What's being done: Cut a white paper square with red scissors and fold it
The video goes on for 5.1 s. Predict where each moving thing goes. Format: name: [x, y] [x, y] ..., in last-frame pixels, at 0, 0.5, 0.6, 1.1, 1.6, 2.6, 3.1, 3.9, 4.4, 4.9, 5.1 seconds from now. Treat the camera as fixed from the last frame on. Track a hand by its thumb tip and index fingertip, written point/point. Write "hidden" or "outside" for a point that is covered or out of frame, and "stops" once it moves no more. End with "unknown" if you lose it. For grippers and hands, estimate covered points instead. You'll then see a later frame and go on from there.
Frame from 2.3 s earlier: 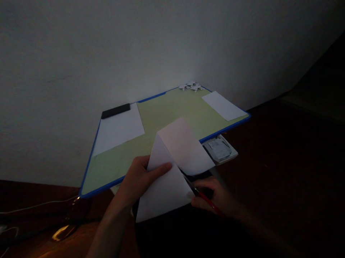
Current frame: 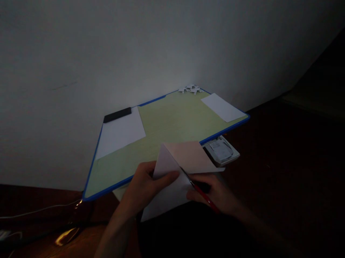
folded white paper sheet: [179, 177] [182, 172] [182, 172] [179, 171] [179, 170] [179, 169] [179, 170] [177, 172] stops
red-handled scissors: [199, 191] [197, 189] [196, 188] [195, 188] [194, 188] [193, 188] [193, 190] [193, 190] [194, 191] stops
left hand: [178, 173]/[175, 177] [181, 173]/[176, 180] [181, 173]/[175, 181] [180, 173]/[171, 183] [180, 173]/[172, 180] [179, 168]/[174, 176] [179, 169]/[173, 179] stops
right hand: [183, 197]/[177, 183] [182, 195]/[178, 188] [182, 195]/[178, 187] [181, 192]/[178, 187] [181, 191]/[185, 196] [180, 189]/[181, 194] [180, 191]/[184, 199] stops

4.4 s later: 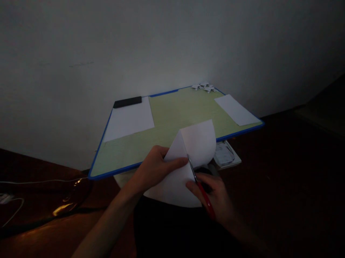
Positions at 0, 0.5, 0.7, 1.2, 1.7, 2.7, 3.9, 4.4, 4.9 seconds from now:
folded white paper sheet: [184, 163] [184, 164] [183, 163] [179, 155] [178, 153] [183, 161] [186, 165] [185, 163] [181, 162]
red-handled scissors: [199, 185] [200, 185] [200, 186] [207, 180] [212, 184] [205, 180] [202, 178] stops
left hand: [188, 161]/[179, 171] [187, 162]/[180, 170] [187, 161]/[179, 170] [182, 156]/[177, 164] [182, 153]/[176, 161] [184, 154]/[180, 163] [188, 160]/[183, 170] [189, 157]/[186, 165] [185, 154]/[182, 163]
right hand: [186, 183]/[187, 190] [185, 182]/[189, 192] [185, 183]/[188, 191] [192, 185]/[188, 172] [203, 200]/[191, 168] [191, 185]/[184, 167] [191, 181]/[184, 169] [189, 181]/[184, 176] [187, 183]/[181, 171]

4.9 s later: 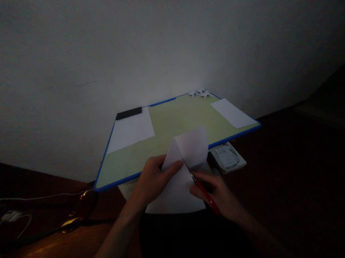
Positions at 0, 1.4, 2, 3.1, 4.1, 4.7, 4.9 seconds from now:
right hand: [186, 190]/[181, 179] [185, 189]/[180, 178] [185, 189]/[179, 180] [190, 194]/[182, 184] stops

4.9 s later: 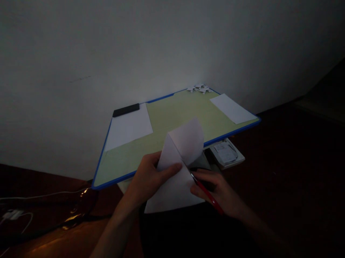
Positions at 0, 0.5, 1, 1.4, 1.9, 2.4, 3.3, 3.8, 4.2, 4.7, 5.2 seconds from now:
left hand: [183, 165]/[180, 165] [181, 161]/[181, 166] [181, 161]/[179, 168] [181, 160]/[179, 167] [181, 160]/[179, 167] [181, 161]/[179, 166] [181, 161]/[178, 168] [181, 161]/[178, 168] [180, 162]/[177, 169] [180, 162]/[177, 167] [176, 160]/[173, 165]
right hand: [187, 187]/[180, 181] [185, 186]/[186, 187] [184, 189]/[184, 190] [183, 189]/[181, 189] [182, 188]/[181, 189] [183, 188]/[182, 190] [183, 188]/[186, 195] [183, 188]/[184, 193] [182, 189]/[182, 190] [187, 196]/[184, 190] [193, 192]/[187, 169]

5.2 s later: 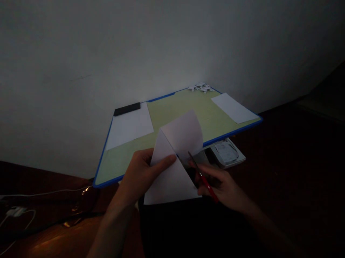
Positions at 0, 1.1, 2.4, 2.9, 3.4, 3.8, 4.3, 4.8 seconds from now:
folded white paper sheet: [174, 157] [180, 157] [180, 163] [178, 166] stops
red-handled scissors: [203, 178] [205, 180] [196, 181] [192, 181] stops
right hand: [194, 190]/[188, 166] [198, 189]/[190, 170] [183, 186]/[179, 170] [180, 184]/[178, 178] [179, 187]/[177, 180] [179, 185]/[176, 181] stops

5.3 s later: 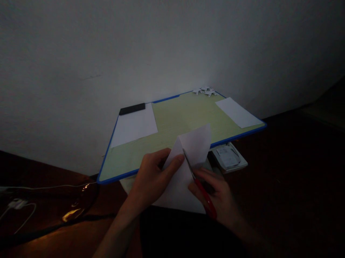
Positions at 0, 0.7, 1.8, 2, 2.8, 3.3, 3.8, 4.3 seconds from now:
folded white paper sheet: [184, 168] [184, 167] [179, 160] [176, 157] [182, 158] [180, 158] [178, 158] [183, 160]
red-handled scissors: [198, 183] [198, 182] [201, 185] [204, 184] [214, 187] [217, 184] [206, 185] [203, 187]
left hand: [184, 156]/[178, 170] [185, 157]/[182, 167] [181, 154]/[180, 161] [176, 151]/[174, 156] [169, 149]/[170, 160] [170, 149]/[170, 156] [170, 149]/[171, 152] [176, 154]/[178, 162]
right hand: [186, 184]/[185, 182] [187, 184]/[187, 183] [195, 212]/[186, 178] [196, 192]/[189, 173] [207, 204]/[191, 172] [216, 195]/[194, 167] [196, 193]/[188, 173] [190, 194]/[184, 172]

